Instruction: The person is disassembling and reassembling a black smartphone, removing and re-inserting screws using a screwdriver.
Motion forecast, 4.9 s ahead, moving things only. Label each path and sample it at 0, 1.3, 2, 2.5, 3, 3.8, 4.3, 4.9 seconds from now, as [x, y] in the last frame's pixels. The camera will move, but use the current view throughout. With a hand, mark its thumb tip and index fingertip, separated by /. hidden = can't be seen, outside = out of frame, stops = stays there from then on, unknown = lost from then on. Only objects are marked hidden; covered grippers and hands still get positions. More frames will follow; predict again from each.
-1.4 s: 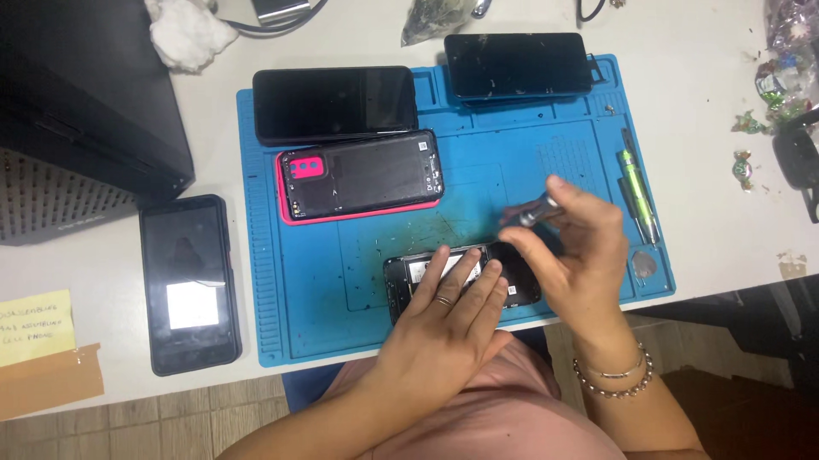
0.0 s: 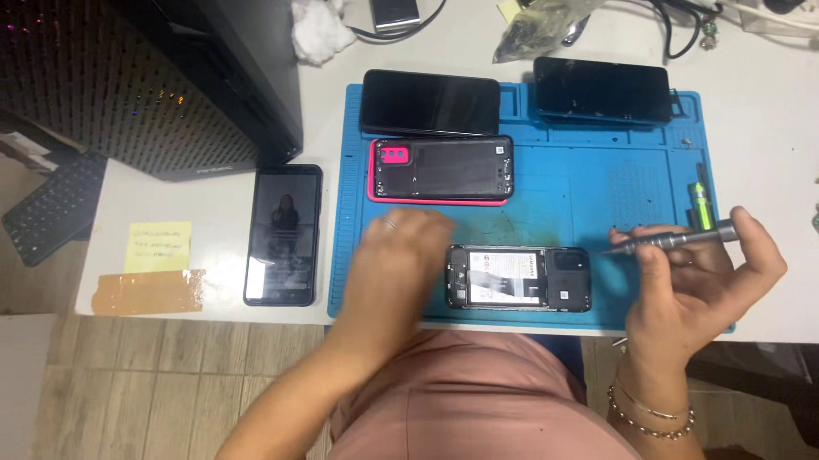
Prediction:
silver precision screwdriver: [672, 239] [713, 261] stops
left hand: [430, 249]/[453, 230] [582, 242]/[580, 244] [581, 247]/[585, 244] [579, 250]/[582, 252] [580, 253]/[575, 260] [576, 255]/[570, 265] [584, 257]/[574, 260] [586, 252]/[579, 258]
right hand: [646, 234]/[730, 216] [693, 266]/[776, 235] [690, 270]/[775, 239] [689, 269]/[772, 238] stops

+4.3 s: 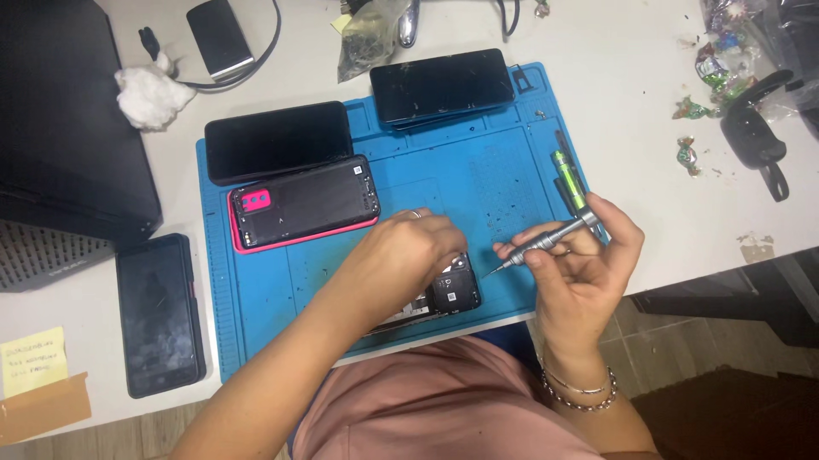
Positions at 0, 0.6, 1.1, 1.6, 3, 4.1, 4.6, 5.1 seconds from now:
silver precision screwdriver: [546, 241] [547, 241] [531, 225] [509, 219] [496, 220] [485, 220] [521, 246] [514, 245]
left hand: [457, 257]/[450, 262] [457, 252]/[453, 259] [455, 288]/[450, 252] [461, 313]/[452, 255] [462, 310]/[451, 254] [460, 316]/[449, 255] [418, 400]/[431, 387] [309, 282]/[312, 286]
right hand: [530, 252]/[590, 201] [530, 251]/[590, 203] [515, 237]/[568, 189] [492, 235]/[540, 186] [473, 242]/[514, 198] [476, 239]/[502, 190] [506, 239]/[563, 220] [497, 242]/[549, 218]

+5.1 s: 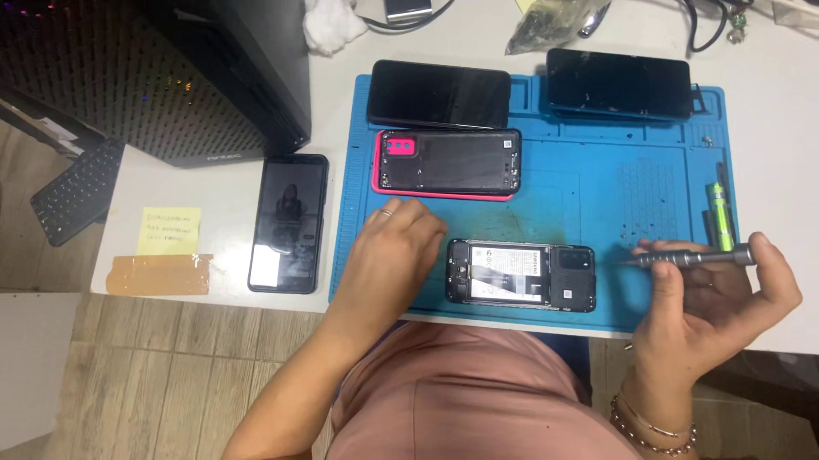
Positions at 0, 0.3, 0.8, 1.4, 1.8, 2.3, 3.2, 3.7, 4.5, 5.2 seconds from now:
silver precision screwdriver: [686, 258] [689, 260] [687, 261] [700, 259] [718, 263] [725, 266] [714, 264] [814, 320] outside [678, 259]
left hand: [440, 234]/[439, 239] [440, 225]/[444, 225] [445, 229]/[443, 234] [502, 255]/[510, 254] [610, 266]/[602, 272] [609, 270]/[606, 271] [575, 288]/[601, 284] [558, 254]/[518, 256] [549, 252]/[502, 246] [579, 341]/[591, 289]
right hand: [661, 250]/[748, 241] [665, 252]/[754, 243] [663, 254]/[752, 244] [674, 263]/[763, 244] [699, 264]/[794, 247] [700, 269]/[797, 251] [692, 268]/[787, 248] [795, 307]/outside [811, 321]/outside [653, 259]/[727, 234]

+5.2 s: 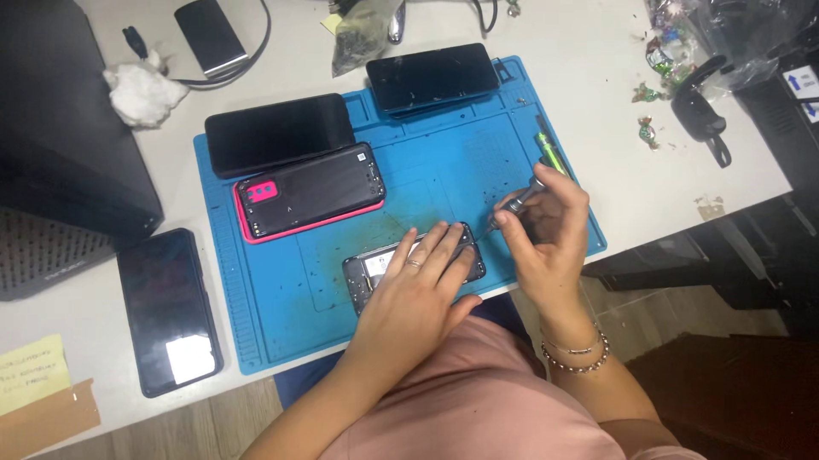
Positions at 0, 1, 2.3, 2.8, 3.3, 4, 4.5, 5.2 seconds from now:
silver precision screwdriver: [516, 204] [510, 201] [500, 205] [507, 204] [500, 201] [546, 192] stops
left hand: [478, 301]/[472, 253] [478, 296]/[469, 249] [476, 297]/[470, 252] [476, 297]/[467, 253] [475, 297]/[465, 255] [476, 366]/[430, 364] [479, 362]/[425, 362] [480, 358]/[433, 358]
right hand: [500, 212]/[537, 173] [497, 211]/[532, 169] [490, 223]/[517, 180] [483, 226]/[526, 181] [485, 220]/[515, 164] [536, 196]/[586, 145] [527, 194]/[579, 147] [529, 199]/[580, 145]

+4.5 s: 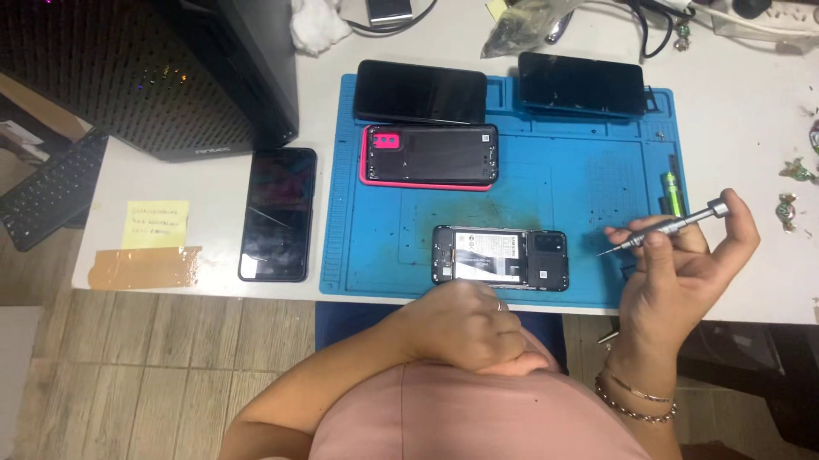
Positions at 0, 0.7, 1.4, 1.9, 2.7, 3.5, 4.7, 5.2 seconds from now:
silver precision screwdriver: [665, 227] [670, 227] [721, 244] [707, 232] [666, 216] [669, 299] [693, 245] [691, 245]
left hand: [548, 364]/[491, 344] [550, 360]/[500, 344] [550, 354]/[491, 337] [550, 353]/[492, 338] [547, 355]/[490, 339] [545, 284]/[551, 269] [579, 275]/[581, 277] [573, 274]/[584, 268]
right hand: [652, 225]/[727, 196] [653, 230]/[729, 195] [718, 241]/[808, 237] [678, 225]/[788, 218] [647, 216]/[724, 184] [652, 304]/[761, 271] [670, 240]/[761, 222] [668, 246]/[749, 222]

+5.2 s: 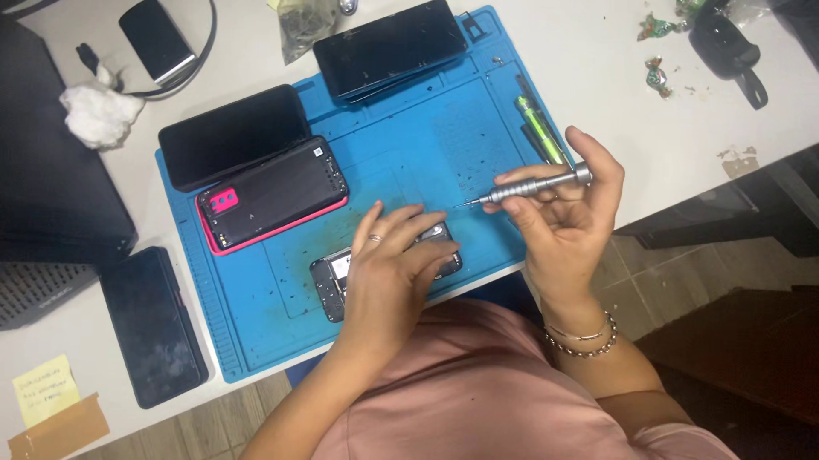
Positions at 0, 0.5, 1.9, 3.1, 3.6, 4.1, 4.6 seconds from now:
silver precision screwdriver: [530, 187] [531, 187] [533, 186] [529, 189] [524, 190] [482, 217] [480, 216]
left hand: [451, 255]/[455, 246] [450, 254]/[449, 243] [453, 245]/[452, 255] [444, 265]/[453, 260] [443, 275]/[452, 263] [441, 280]/[445, 266] [437, 279]/[442, 266]
right hand: [508, 197]/[572, 138] [509, 197]/[573, 138] [512, 197]/[577, 138] [506, 198]/[572, 139] [508, 198]/[567, 137] [470, 226]/[495, 169] [468, 225]/[489, 168]

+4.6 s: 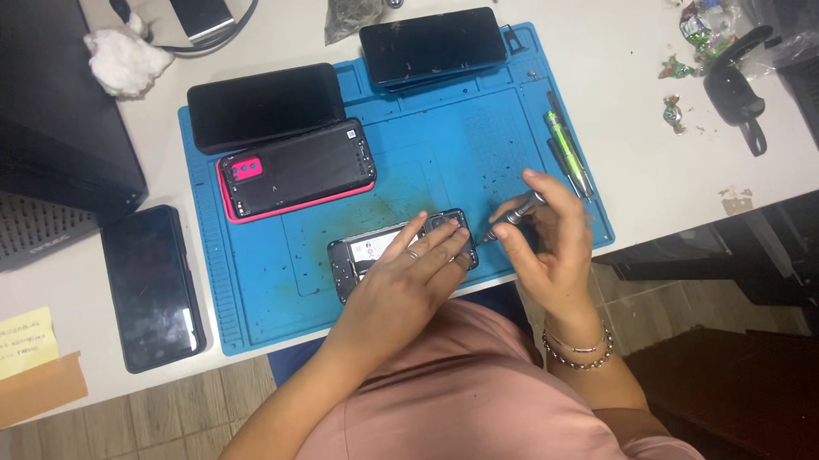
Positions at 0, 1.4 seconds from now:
silver precision screwdriver: [513, 216] [496, 228]
right hand: [499, 224]/[529, 171] [482, 245]/[493, 194]

